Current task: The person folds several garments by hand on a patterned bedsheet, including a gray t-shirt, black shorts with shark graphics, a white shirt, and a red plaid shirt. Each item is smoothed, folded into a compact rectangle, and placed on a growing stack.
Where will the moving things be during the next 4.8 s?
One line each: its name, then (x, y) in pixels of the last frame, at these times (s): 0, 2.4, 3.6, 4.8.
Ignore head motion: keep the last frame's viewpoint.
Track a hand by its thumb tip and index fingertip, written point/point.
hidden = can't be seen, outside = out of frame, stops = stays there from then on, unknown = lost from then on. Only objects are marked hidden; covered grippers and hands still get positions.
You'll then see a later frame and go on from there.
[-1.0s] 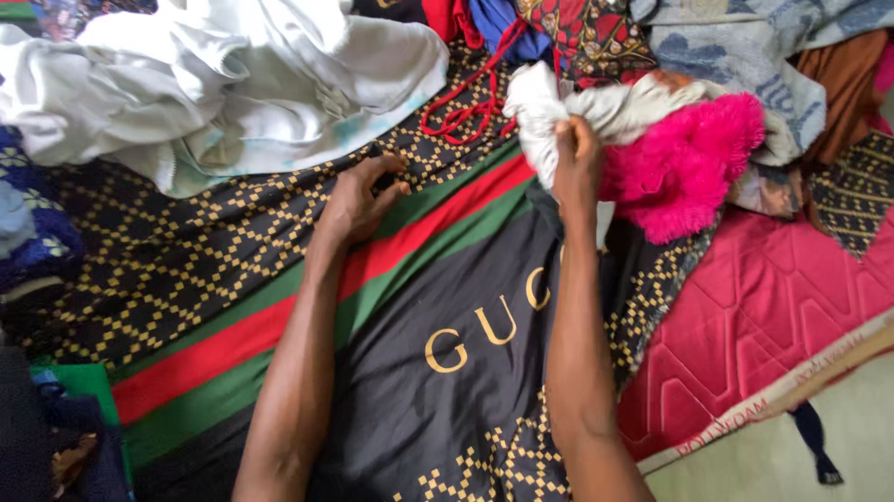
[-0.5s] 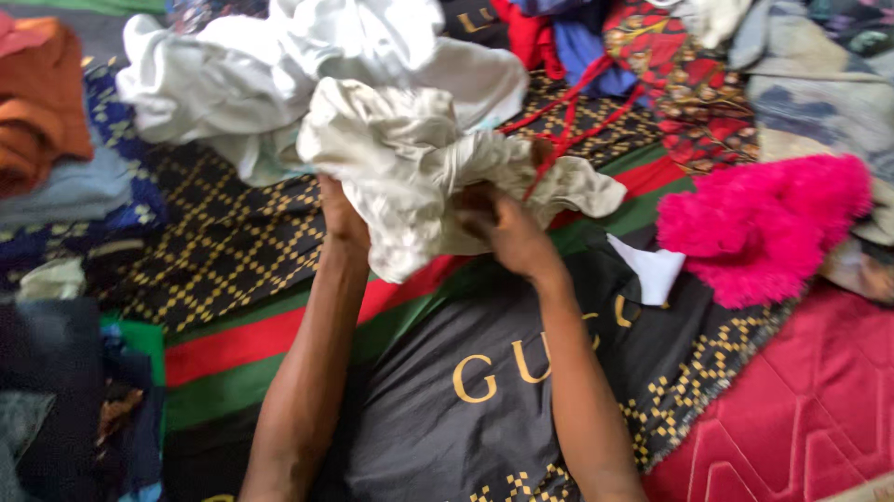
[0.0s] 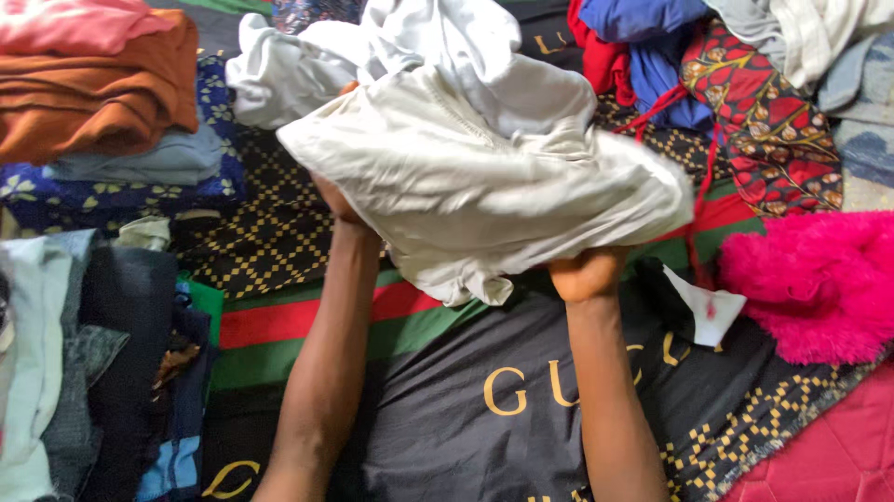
off-white t-shirt: (482, 188) (281, 377) outside (439, 138)
left hand: (315, 131)/(356, 81) (168, 46)/outside outside (127, 233)/(94, 192)
right hand: (597, 210)/(574, 177) (504, 272)/(529, 188) outside/(737, 324) (784, 125)/(782, 98)

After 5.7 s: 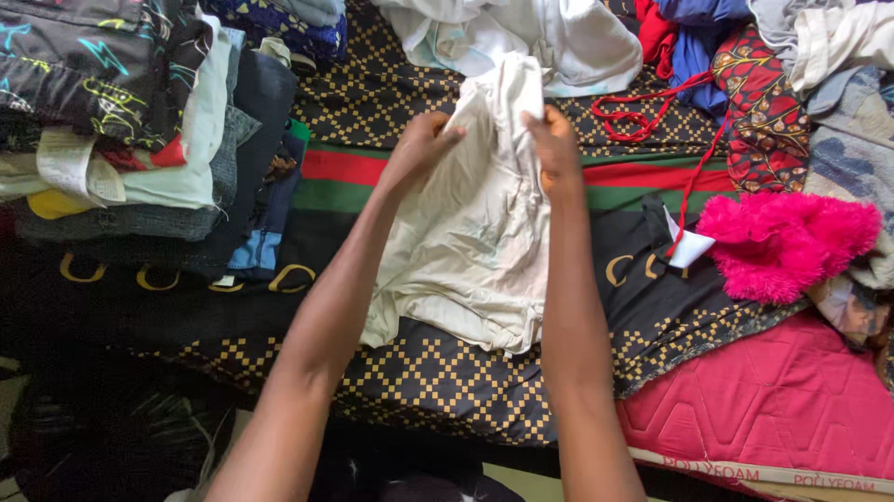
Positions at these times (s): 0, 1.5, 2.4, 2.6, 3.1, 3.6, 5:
off-white t-shirt: (468, 223) (460, 171) (444, 200) (445, 193) (434, 250) (450, 211) (445, 234)
right hand: (529, 114)/(528, 106) (576, 96)/(617, 70) (520, 364)/(516, 303) (543, 360)/(536, 333) (540, 450)/(541, 427) (591, 284)/(604, 277) (525, 394)/(515, 344)

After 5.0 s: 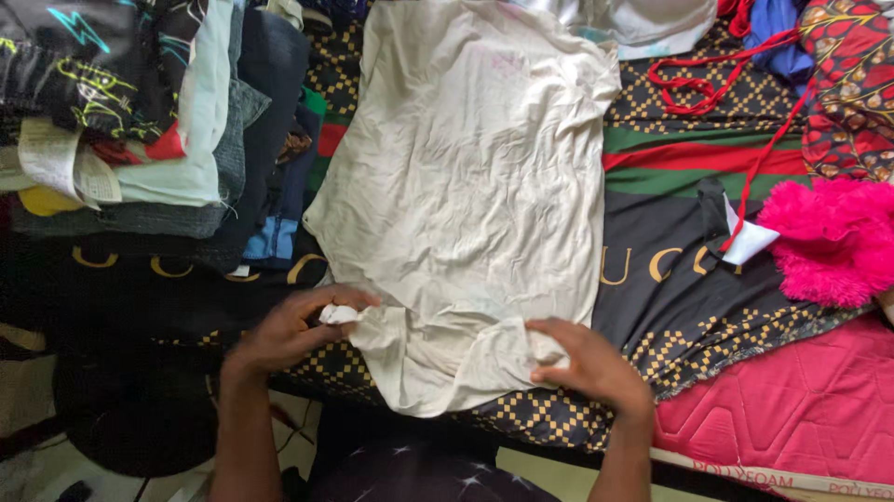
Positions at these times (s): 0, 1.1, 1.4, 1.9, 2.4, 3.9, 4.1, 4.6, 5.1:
off-white t-shirt: (468, 202) (464, 144) (476, 163) (481, 198) (473, 248) (470, 245) (468, 253) (474, 256) (482, 229)
left hand: (353, 331)/(363, 314) (365, 252)/(373, 214) (337, 251)/(356, 231) (338, 292)/(353, 271) (392, 260)/(406, 214) (433, 149)/(426, 104) (415, 159)/(403, 113) (326, 379)/(363, 314) (344, 282)/(350, 263)
right hand: (539, 374)/(534, 321) (569, 284)/(563, 251) (619, 326)/(610, 305) (621, 358)/(614, 339) (595, 243)/(617, 207) (594, 157)/(613, 126) (598, 190)/(627, 156) (539, 439)/(536, 381) (611, 365)/(606, 345)

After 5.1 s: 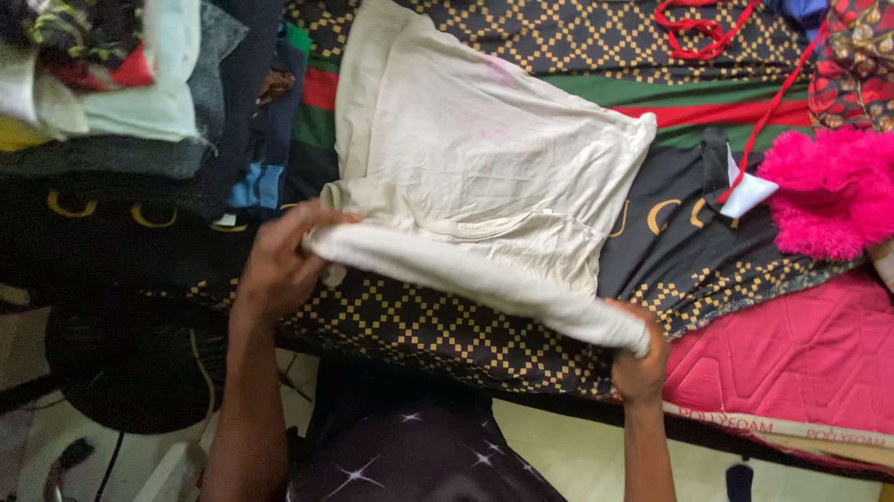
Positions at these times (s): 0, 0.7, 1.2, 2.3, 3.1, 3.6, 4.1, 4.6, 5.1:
off-white t-shirt: (482, 188) (490, 135) (479, 144) (485, 149) (491, 146) (494, 146) stops
left hand: (338, 244)/(344, 224) (444, 147)/(434, 92) (398, 177)/(369, 122) (331, 171)/(307, 137) (384, 148)/(359, 94) (367, 40)/(354, 39) (442, 217)/(439, 159) (476, 253)/(481, 187) (389, 220)/(393, 162)
right hand: (614, 326)/(609, 306) (538, 201)/(584, 156) (551, 250)/(597, 214) (627, 263)/(637, 263) (593, 246)/(625, 238) (643, 160)/(648, 172) (518, 265)/(549, 212) (510, 267)/(545, 210) (584, 262)/(587, 223)

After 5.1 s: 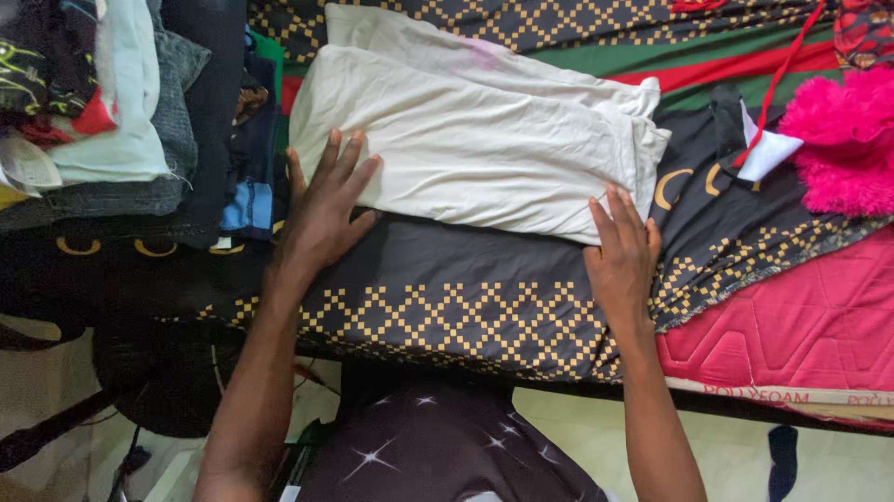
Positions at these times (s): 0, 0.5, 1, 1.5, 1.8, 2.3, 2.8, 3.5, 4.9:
off-white t-shirt: (475, 132) (470, 139) (472, 142) (479, 141) (485, 167) (479, 159) (478, 139) (479, 166) (484, 145)
left hand: (381, 221)/(379, 163) (396, 214)/(395, 160) (380, 195)/(383, 165) (367, 193)/(374, 161) (351, 219)/(359, 189) (377, 97)/(368, 78) (378, 96)/(358, 49) (382, 220)/(373, 199) (461, 130)/(450, 66)
right hand: (590, 246)/(588, 205) (599, 245)/(600, 211) (603, 249)/(602, 216) (628, 230)/(620, 205) (644, 267)/(634, 245) (653, 160)/(652, 151) (586, 184)/(660, 132) (586, 266)/(591, 255) (535, 177)/(582, 113)

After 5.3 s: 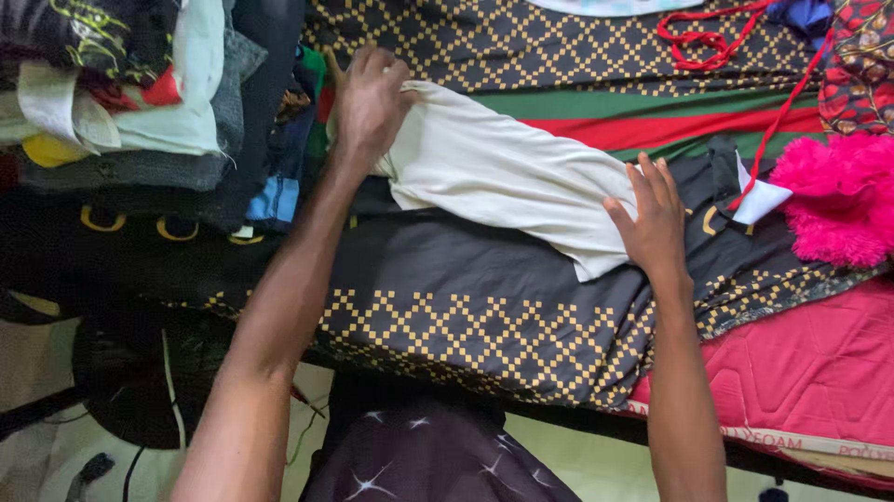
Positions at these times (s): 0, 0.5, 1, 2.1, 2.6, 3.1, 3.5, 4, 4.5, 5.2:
off-white t-shirt: (496, 170) (509, 178) (498, 154) (490, 164) (487, 164) (511, 165) (516, 227) (485, 209) (487, 213) (484, 168)
left hand: (417, 97)/(403, 72) (424, 96)/(414, 59) (484, 165)/(483, 112) (458, 212)/(481, 205) (495, 193)/(513, 185) (492, 167)/(503, 135) (469, 272)/(513, 210) (466, 103)/(444, 124) (476, 130)/(468, 92) (464, 123)/(453, 66)
right hand: (604, 202)/(632, 165) (631, 175)/(648, 168) (540, 206)/(570, 156) (499, 126)/(522, 120) (500, 117)/(498, 122) (558, 129)/(559, 49) (637, 315)/(690, 205) (544, 145)/(570, 99) (543, 145)/(570, 91) (469, 224)/(498, 174)

